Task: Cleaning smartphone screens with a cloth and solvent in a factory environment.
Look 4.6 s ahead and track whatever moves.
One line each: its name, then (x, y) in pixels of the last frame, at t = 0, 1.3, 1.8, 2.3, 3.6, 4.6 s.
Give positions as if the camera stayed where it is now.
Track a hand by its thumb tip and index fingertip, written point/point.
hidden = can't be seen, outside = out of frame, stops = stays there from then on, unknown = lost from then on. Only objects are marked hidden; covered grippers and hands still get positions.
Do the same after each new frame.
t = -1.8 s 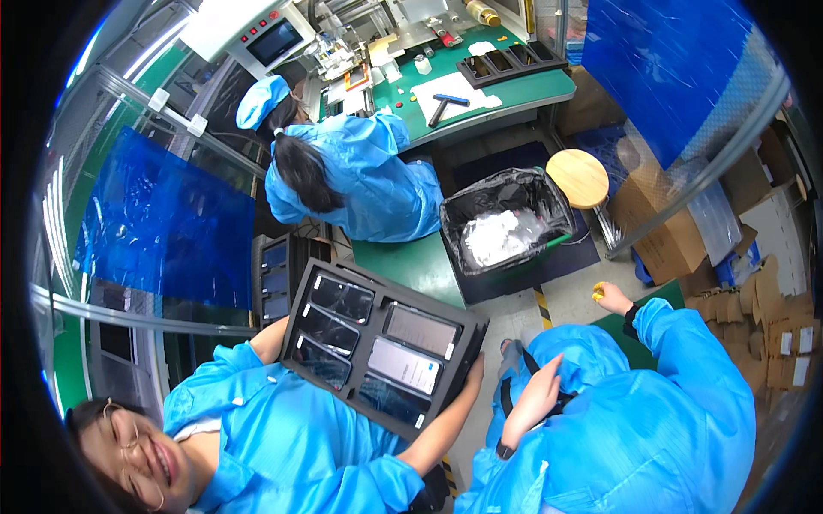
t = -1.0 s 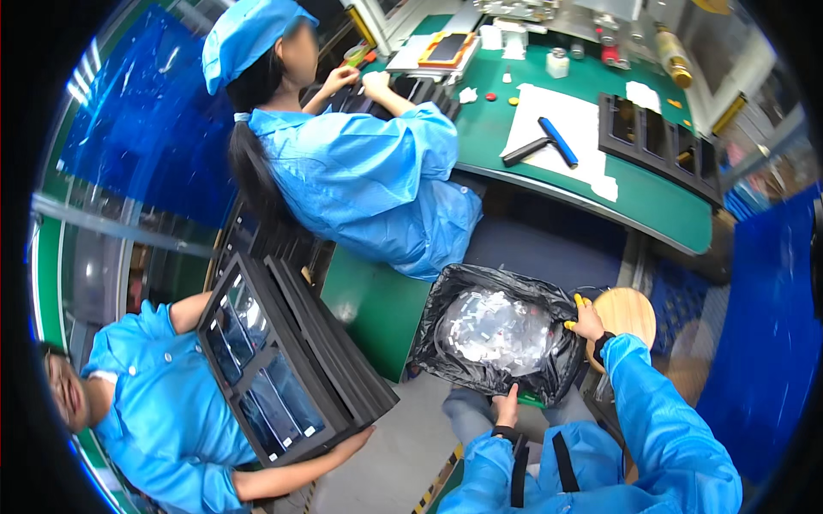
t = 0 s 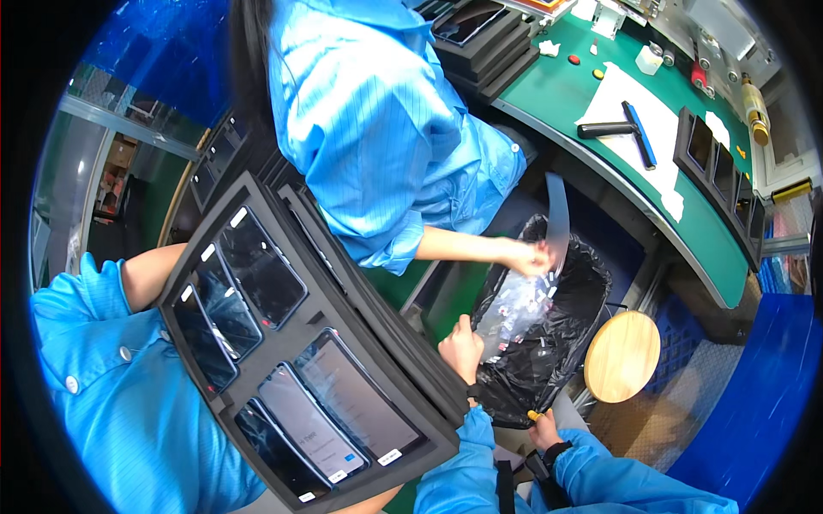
green bin with black liner: (535, 324) (463, 344) (496, 309) (514, 275) stops
left hand: (468, 332)/(465, 320) (420, 352)/(392, 348) (456, 388)/(461, 372) (486, 450)/(474, 447) outside (352, 458)/(351, 447)
right hand: (531, 418)/(537, 402) (503, 401)/(505, 385) (511, 412)/(516, 399) (592, 427)/(601, 403) (648, 391)/(627, 386) (369, 327)/(342, 334)

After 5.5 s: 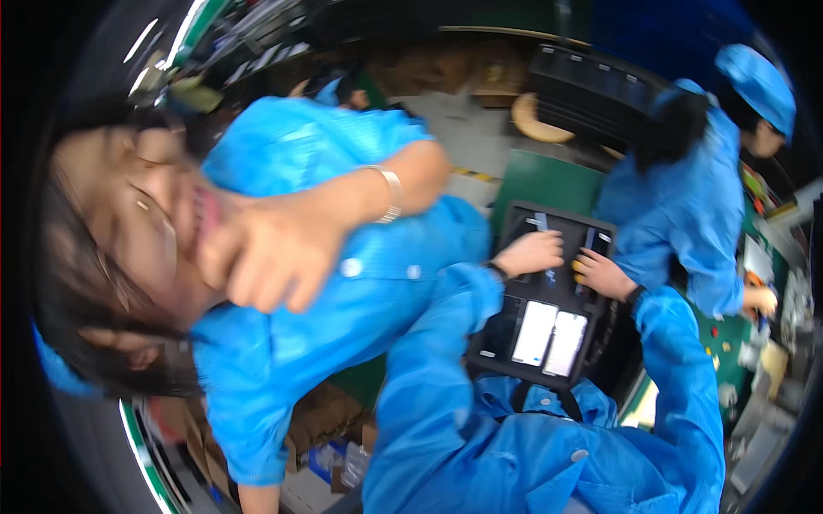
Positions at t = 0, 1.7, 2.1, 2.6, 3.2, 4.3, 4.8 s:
clear protective plastic films: hidden hidden hidden hidden (513, 397) (521, 256) (522, 251)
left hand: (550, 262)/(552, 261) (522, 253)/(532, 247) (515, 270)/(528, 263) (519, 304)/(525, 297) (480, 382)/(482, 379) (540, 234)/(544, 231) (542, 235)/(548, 231)
right hand: (585, 280)/(578, 276) (585, 271)/(598, 243) (595, 292)/(610, 269) (561, 324)/(564, 319) (537, 389)/(538, 379) (571, 354)/(572, 350) (584, 302)/(588, 287)

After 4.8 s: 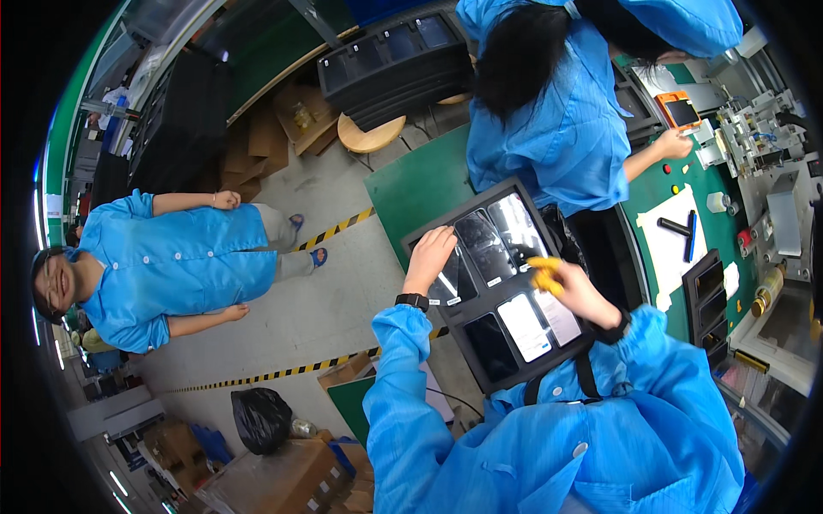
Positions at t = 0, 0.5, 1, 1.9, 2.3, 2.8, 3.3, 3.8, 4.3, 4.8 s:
clear protective plastic films: (445, 278) (447, 287) (500, 347) (532, 337) (530, 339) (541, 335) (539, 325) (569, 341) (556, 345) (560, 345)
left hand: (449, 248)/(452, 239) (441, 276)/(442, 267) (493, 344)/(494, 340) (512, 341)/(509, 322) (513, 344)/(506, 327) (537, 358)/(536, 354) (525, 360)/(523, 354) (567, 365)/(560, 359) (556, 356)/(538, 342) (554, 355)/(541, 342)
right hand: (539, 281)/(531, 265) (486, 231)/(484, 221) (484, 243)/(478, 236) (515, 214)/(517, 212) (513, 209)/(511, 205) (549, 327)/(544, 317) (583, 326)/(571, 323) (601, 315)/(552, 317) (573, 354)/(551, 338) (571, 358)/(570, 328)

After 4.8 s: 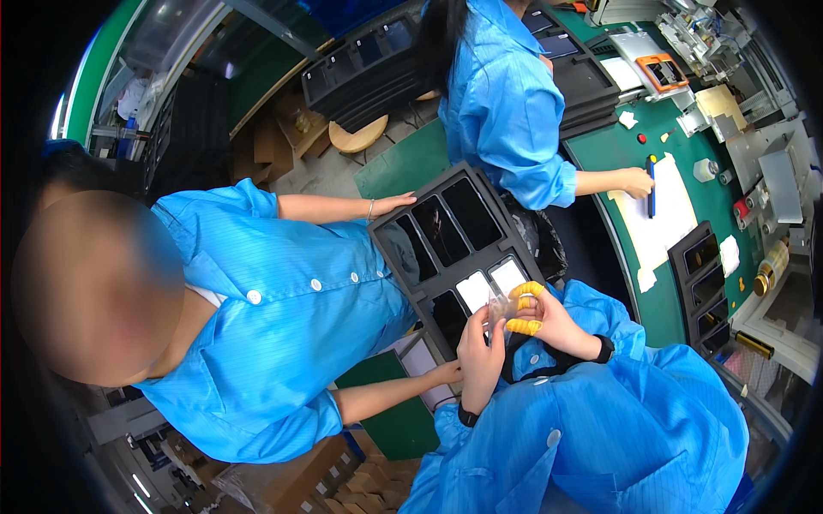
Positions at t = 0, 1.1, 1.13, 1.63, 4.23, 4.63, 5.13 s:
clear protective plastic films: (502, 312) (522, 222) (522, 220) hidden (546, 245) (563, 252) (577, 263)
left hand: (497, 322)/(483, 308) (538, 233)/(529, 228) (535, 231)/(527, 226) (548, 241)/(544, 238) (560, 262)/(558, 259) (568, 264)/(567, 260) (575, 285)/(576, 279)
right hand: (512, 325)/(512, 295) (656, 261)/(654, 250) (659, 261)/(658, 251) (660, 296)/(659, 288) (546, 283)/(550, 284) (597, 332)/(612, 323) (606, 315)/(618, 305)

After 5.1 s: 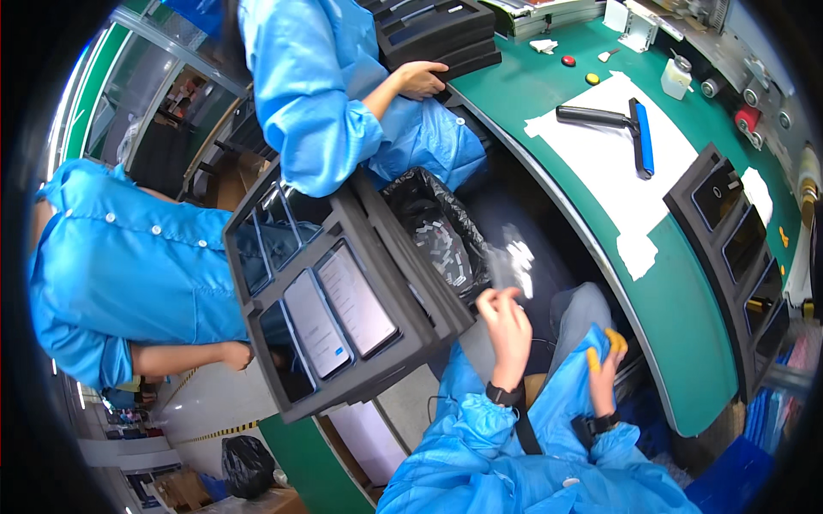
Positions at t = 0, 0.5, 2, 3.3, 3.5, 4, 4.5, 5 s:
small white cleaning cloth: (637, 253) (637, 253) (636, 277) (503, 379) (510, 377) (501, 381) (580, 327) (689, 67)
left hand: (515, 302)/(516, 290) (507, 306)/(496, 285) (623, 284)/(613, 275) (481, 367)/(470, 358) (509, 381)/(503, 379) (475, 359)/(468, 355) (520, 331)/(516, 318) (554, 282)/(549, 276)
right hand: (589, 351)/(610, 331) (603, 308)/(605, 305) (613, 372)/(628, 346) (532, 365)/(525, 344) (528, 368)/(511, 345) (520, 371)/(504, 344) (600, 318)/(592, 299) (694, 75)/(693, 66)

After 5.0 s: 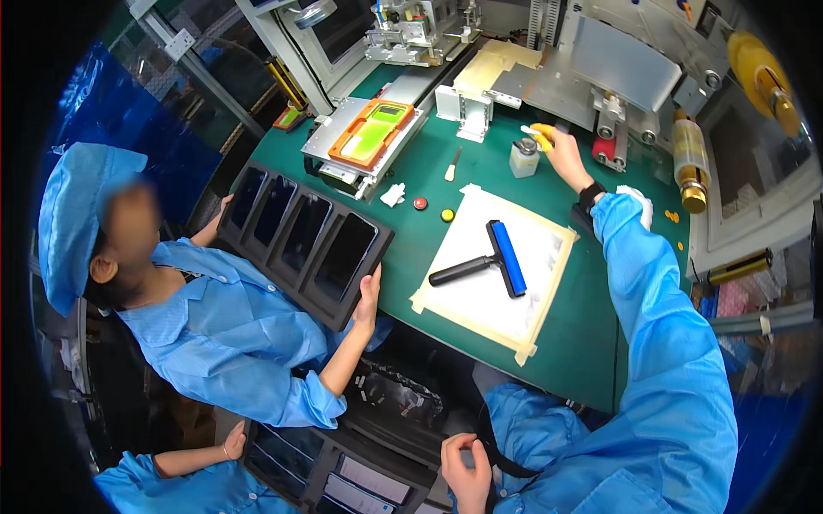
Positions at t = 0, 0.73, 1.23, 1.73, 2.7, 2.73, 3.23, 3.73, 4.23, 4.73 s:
small white cleaning cloth: (532, 132) (535, 150) (534, 253) (439, 486) (461, 436) (459, 437) (453, 449) (447, 457) (368, 510) outside
left hand: (480, 443)/(476, 441) (494, 425)/(486, 420) (450, 501)/(444, 499) (385, 491)/(366, 489) (358, 466)/(337, 462) (351, 471)/(332, 465) (364, 479)/(342, 472) (362, 480)/(339, 473) outside outside
right hand: (539, 140)/(536, 128) (548, 157)/(539, 143) (527, 256)/(516, 249) (439, 478)/(432, 473) (467, 427)/(457, 419) (466, 428)/(456, 420) (459, 440)/(450, 430) (453, 449)/(444, 440) (364, 503)/(360, 495) outside/(371, 511)

